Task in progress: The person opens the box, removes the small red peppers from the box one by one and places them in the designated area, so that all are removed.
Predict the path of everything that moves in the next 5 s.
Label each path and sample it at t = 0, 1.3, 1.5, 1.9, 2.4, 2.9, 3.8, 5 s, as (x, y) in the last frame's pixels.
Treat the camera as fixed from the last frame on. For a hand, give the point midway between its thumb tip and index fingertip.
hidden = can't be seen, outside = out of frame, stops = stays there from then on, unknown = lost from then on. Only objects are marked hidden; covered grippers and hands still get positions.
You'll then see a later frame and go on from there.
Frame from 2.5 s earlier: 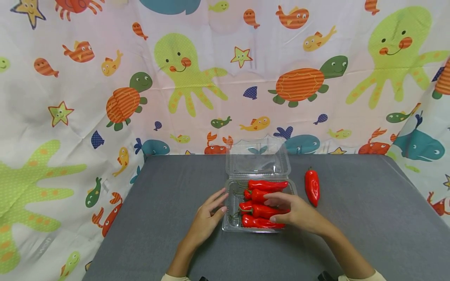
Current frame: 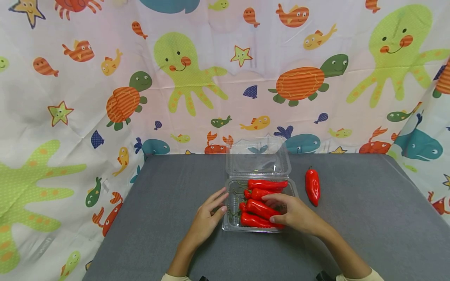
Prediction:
small red pepper: (264, 210) (265, 207) (267, 205) (272, 200) (282, 194) (294, 186) (321, 177) (333, 183)
right hand: (267, 208) (269, 205) (271, 203) (276, 200) (286, 193) (299, 184) (325, 175) (337, 182)

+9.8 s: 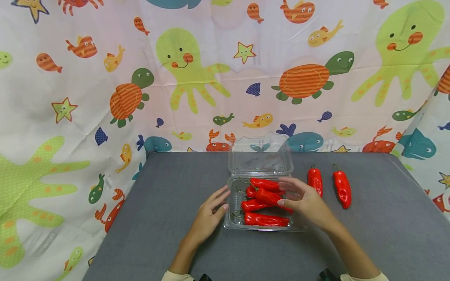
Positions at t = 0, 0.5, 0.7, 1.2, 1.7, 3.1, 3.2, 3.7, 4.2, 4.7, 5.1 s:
small red pepper: (272, 198) (272, 198) (272, 198) (272, 198) (271, 198) (271, 196) (273, 196) (279, 192) (288, 187) (303, 179) (320, 173)
right hand: (278, 189) (273, 192) (273, 192) (273, 194) (273, 197) (273, 192) (275, 190) (281, 186) (291, 181) (308, 172) (324, 169)

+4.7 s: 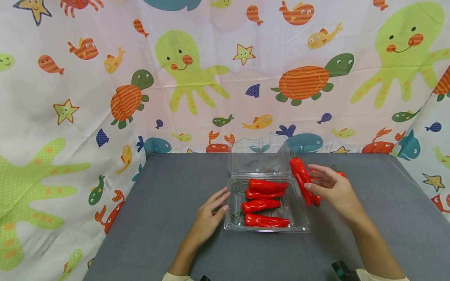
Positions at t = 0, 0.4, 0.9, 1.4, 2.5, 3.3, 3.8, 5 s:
small red pepper: (302, 180) (319, 174) (333, 171) (345, 172) (361, 181) (360, 187) (360, 189) (364, 191)
right hand: (307, 173) (324, 170) (336, 168) (348, 169) (364, 178) (363, 184) (365, 184) (371, 173)

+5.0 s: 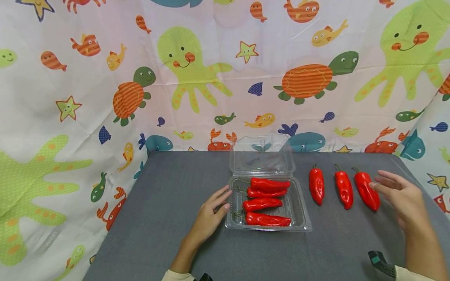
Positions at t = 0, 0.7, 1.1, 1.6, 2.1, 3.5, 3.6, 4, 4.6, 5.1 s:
right hand: (374, 173) (351, 165) (337, 166) (312, 172) (292, 182) (266, 206) (265, 207) (264, 209) (267, 213) (267, 213)

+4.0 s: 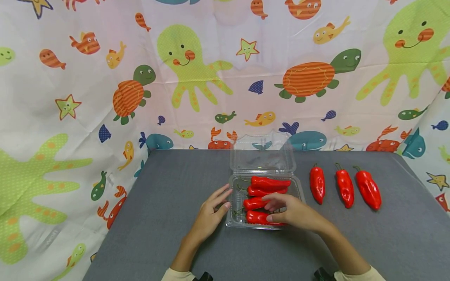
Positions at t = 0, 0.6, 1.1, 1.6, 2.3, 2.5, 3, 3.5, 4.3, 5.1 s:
small red pepper: (266, 219) (267, 218) (267, 218) (267, 216) (273, 208) (277, 203) (296, 188) (322, 178) (362, 170) (389, 175)
right hand: (265, 208) (267, 212) (267, 212) (267, 210) (275, 201) (280, 197) (300, 182) (326, 170) (365, 165) (395, 172)

